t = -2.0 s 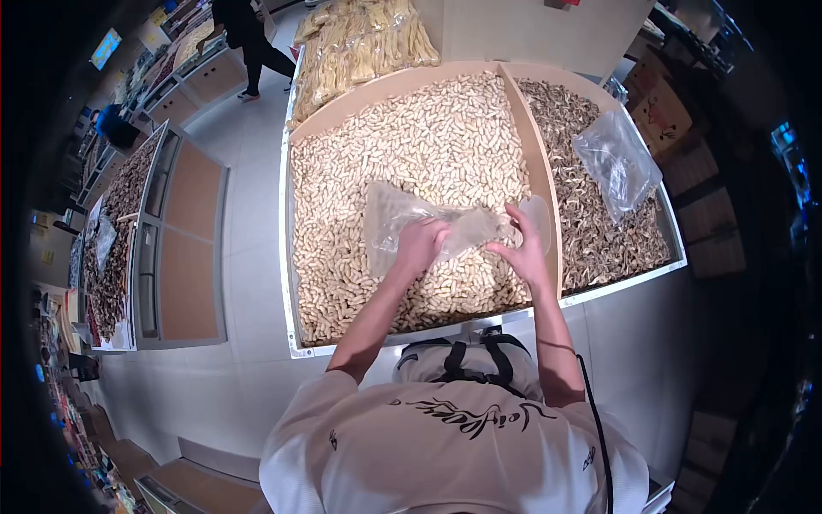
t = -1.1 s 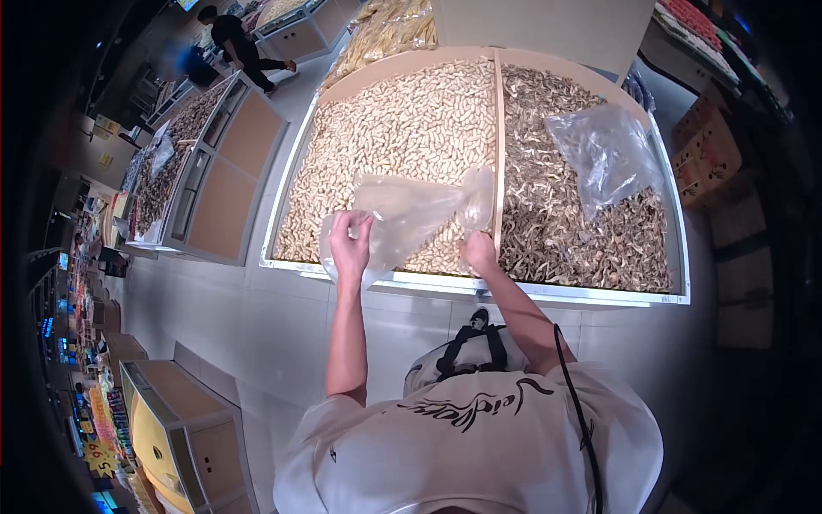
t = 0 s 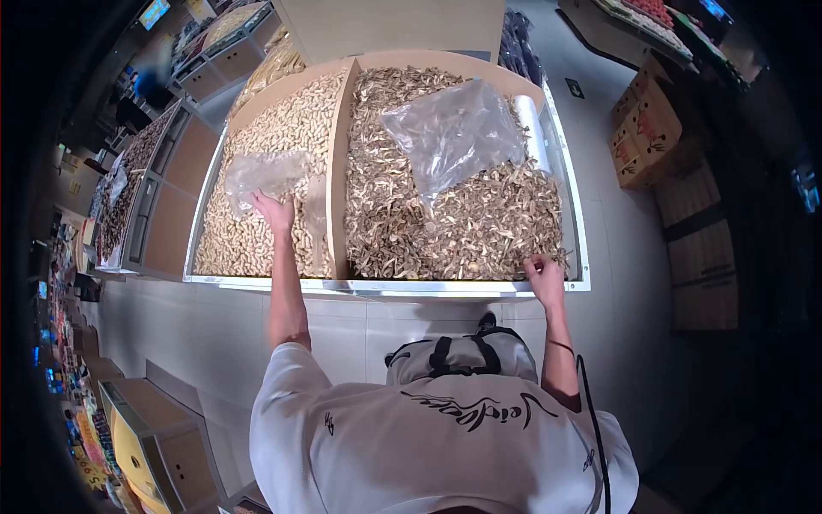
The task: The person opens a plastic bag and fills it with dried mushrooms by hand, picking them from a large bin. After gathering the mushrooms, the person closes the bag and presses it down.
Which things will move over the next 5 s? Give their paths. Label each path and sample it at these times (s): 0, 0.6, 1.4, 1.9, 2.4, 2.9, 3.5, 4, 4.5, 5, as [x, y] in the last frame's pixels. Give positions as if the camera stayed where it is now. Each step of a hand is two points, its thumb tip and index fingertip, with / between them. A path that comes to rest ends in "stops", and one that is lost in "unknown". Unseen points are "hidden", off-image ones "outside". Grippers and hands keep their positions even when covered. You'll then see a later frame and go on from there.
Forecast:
large clear plastic bag: [455, 134] [455, 134] [452, 137] [458, 150] [455, 162] [458, 191] [458, 222] [433, 207] [429, 200] [434, 209]
left hand: [291, 194]/[260, 187] [435, 179]/[416, 185] [427, 181]/[424, 181] [424, 181]/[417, 180] [391, 199]/[380, 178] [349, 208]/[352, 195] [402, 210]/[396, 202] [355, 189]/[347, 183] [401, 195]/[397, 157] [432, 203]/[432, 183]
right hand: [527, 260]/[533, 259] [565, 223]/[568, 224] [507, 133]/[511, 137] [503, 157]/[499, 133] [537, 163]/[516, 161] [524, 167]/[513, 164] [525, 190]/[513, 185] [499, 178]/[495, 179] [465, 189]/[460, 187] [463, 201]/[461, 202]

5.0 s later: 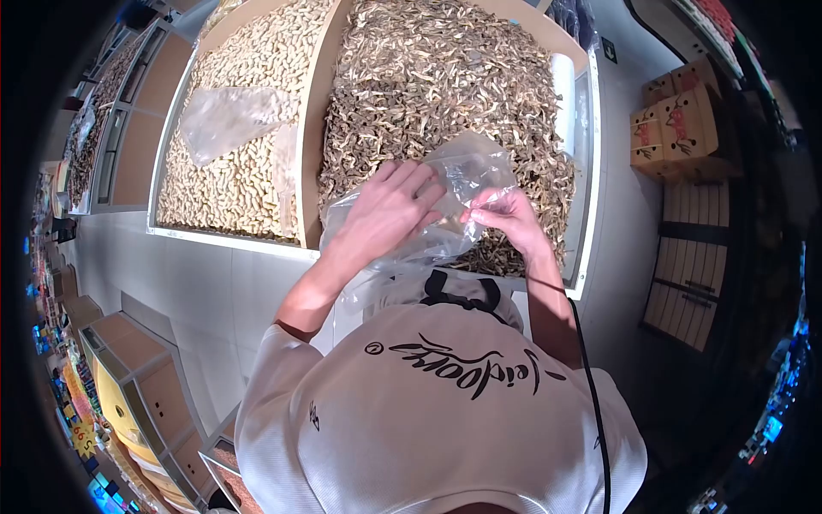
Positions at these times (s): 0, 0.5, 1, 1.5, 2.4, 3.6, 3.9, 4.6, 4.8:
large clear plastic bag: [430, 212] [429, 211] [425, 207] [426, 222] [420, 221] [422, 237] [429, 230] [400, 190] [382, 181]
left hand: [430, 218]/[436, 192] [425, 184]/[422, 178] [387, 159]/[381, 151] [476, 190]/[496, 141] [435, 163]/[447, 158] [462, 203]/[449, 198] [451, 204]/[434, 204] [270, 133]/[275, 130] [241, 139]/[247, 137]
right hand: [471, 214]/[468, 213] [480, 219]/[473, 216] [520, 214]/[509, 212] [489, 195]/[481, 199] [507, 191]/[511, 213] [533, 174]/[537, 205] [551, 166]/[556, 194] [570, 152]/[552, 144] [534, 145]/[533, 137]

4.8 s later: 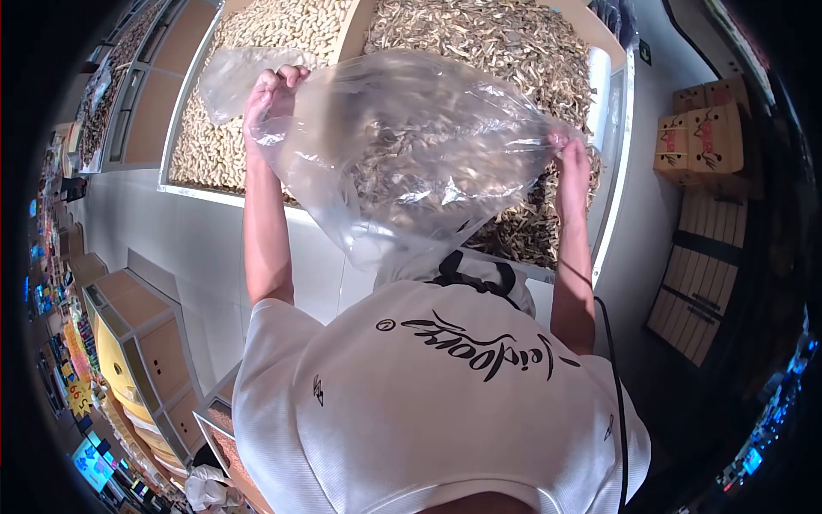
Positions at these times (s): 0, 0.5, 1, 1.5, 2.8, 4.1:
large clear plastic bag: [411, 152] [377, 125] [406, 127] [433, 138] [411, 136] [403, 136]
left hand: [265, 96]/[272, 95] [159, 226]/[189, 205] [263, 167]/[272, 148] [355, 157]/[336, 146] [400, 190]/[412, 173] [343, 150]/[321, 120]
right hand: [570, 136]/[567, 127] [512, 75]/[513, 71] [477, 70]/[512, 46] [456, 216]/[450, 180] [429, 202]/[419, 186] [548, 162]/[567, 148]

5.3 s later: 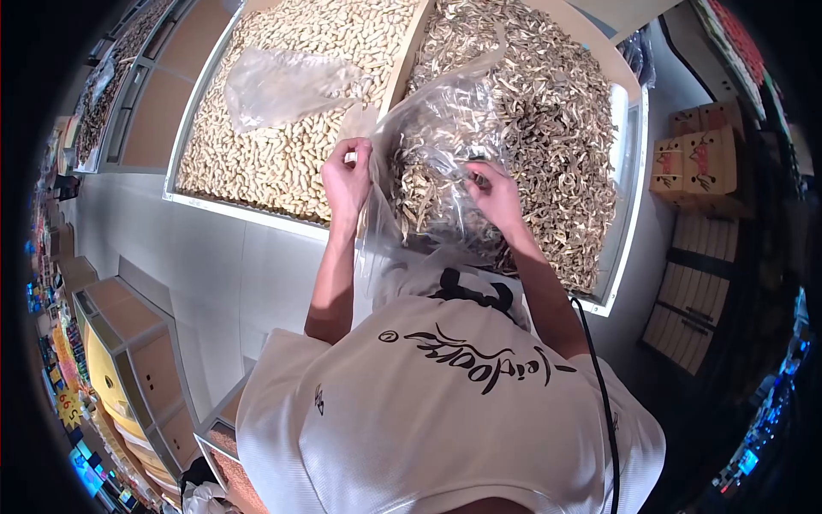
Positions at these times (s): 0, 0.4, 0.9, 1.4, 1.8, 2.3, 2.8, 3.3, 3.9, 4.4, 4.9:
large clear plastic bag: [437, 167] [439, 169] [438, 165] [427, 163] [418, 172] [420, 191] [436, 186] [427, 183] [425, 187] [405, 178] [391, 176]
handful of dried mushrooms: [417, 190] [417, 190] [421, 181] [409, 187] [406, 190] [420, 218] [413, 212] [413, 212] [413, 212] [413, 212] hidden
handful of dried mushrooms: hidden hidden hidden hidden hidden hidden hidden hidden [552, 139] [583, 145] [436, 202]
left hand: [366, 141]/[366, 143] [348, 143]/[349, 144] [311, 145]/[313, 146] [332, 175]/[311, 163] [365, 258]/[363, 259] [332, 239]/[332, 237] [299, 205]/[307, 193] [276, 246]/[290, 198] [358, 302]/[368, 288] [378, 312]/[386, 303] [387, 308]/[394, 306]
right hand: [467, 184]/[466, 165] [505, 193]/[510, 192] [562, 140]/[559, 143] [521, 171]/[537, 166] [479, 200]/[485, 199] [505, 209]/[507, 196] [538, 205]/[544, 215] [538, 142]/[556, 103] [544, 154]/[554, 130] [562, 149]/[577, 132] [427, 224]/[419, 183]

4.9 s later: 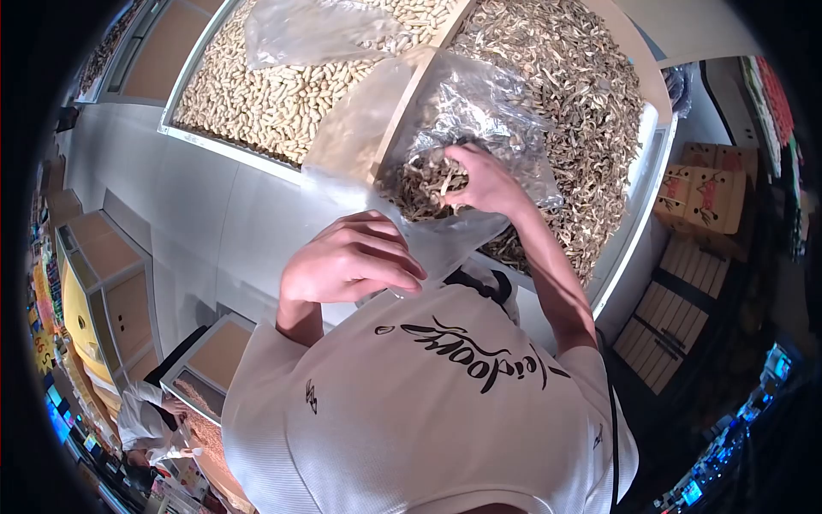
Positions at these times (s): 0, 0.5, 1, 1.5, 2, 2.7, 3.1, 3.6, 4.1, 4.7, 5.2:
large clear plastic bag: [434, 144] [427, 148] [431, 146] [432, 153] [462, 156] [446, 163] [444, 164] [439, 165] [446, 164] [451, 168] [467, 165]
handful of dried mushrooms: hidden hidden hidden hidden hidden hidden [583, 190] [599, 190] [570, 147] [438, 185] [438, 185]
left hand: [402, 290]/[412, 288] [400, 284]/[409, 280] [342, 229]/[345, 219] [391, 207]/[387, 182] [417, 217]/[402, 160] [366, 163]/[368, 161] [367, 162]/[368, 160] [376, 171]/[361, 147] [366, 185]/[291, 148] [347, 173]/[350, 178] [354, 155]/[354, 165]
right hand: [446, 200]/[444, 154] [472, 221]/[471, 192] [499, 230]/[504, 209] [479, 251]/[478, 239] [477, 271]/[473, 247] [573, 169]/[617, 169] [563, 189]/[600, 179] [587, 194]/[609, 182] [564, 165]/[587, 130] [486, 174]/[489, 152] [583, 106]/[616, 88]

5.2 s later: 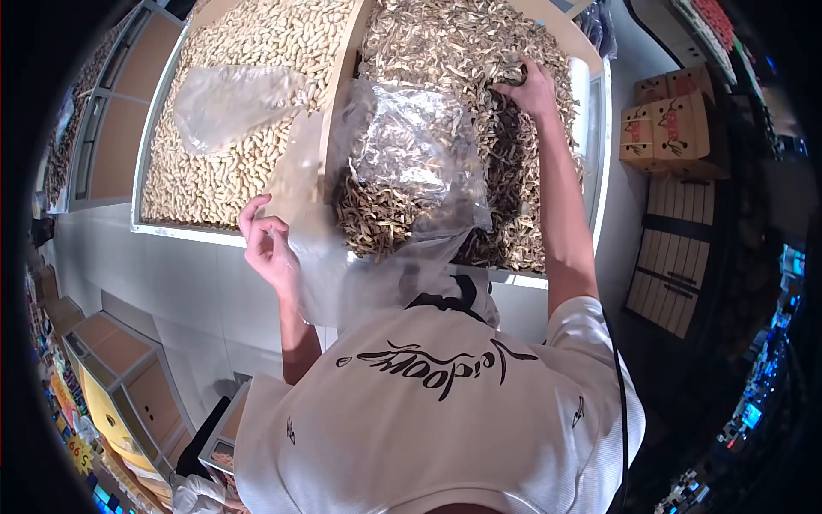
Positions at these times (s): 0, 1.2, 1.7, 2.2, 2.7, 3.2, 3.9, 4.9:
large clear plastic bag: [383, 193] [382, 192] [380, 194] [378, 181] [395, 175] [407, 171] [392, 174] [377, 181]
handful of dried mushrooms: [512, 77] [520, 77] [520, 75] [362, 224] [365, 212] hidden hidden hidden
handful of dried mushrooms: hidden hidden hidden hidden hidden hidden [527, 92] [543, 98]
left hand: [281, 219]/[283, 228] [287, 213]/[290, 225] [291, 216]/[295, 223] [297, 203]/[301, 208] [314, 195]/[312, 194] [294, 199]/[295, 201] [266, 233]/[241, 189] [329, 242]/[297, 196]
right hand: [494, 88]/[522, 56] [510, 87]/[521, 62] [511, 90]/[520, 57] [374, 243]/[351, 200] [397, 258]/[374, 239] [421, 223]/[412, 207] [505, 103]/[536, 74] [532, 108]/[545, 83]

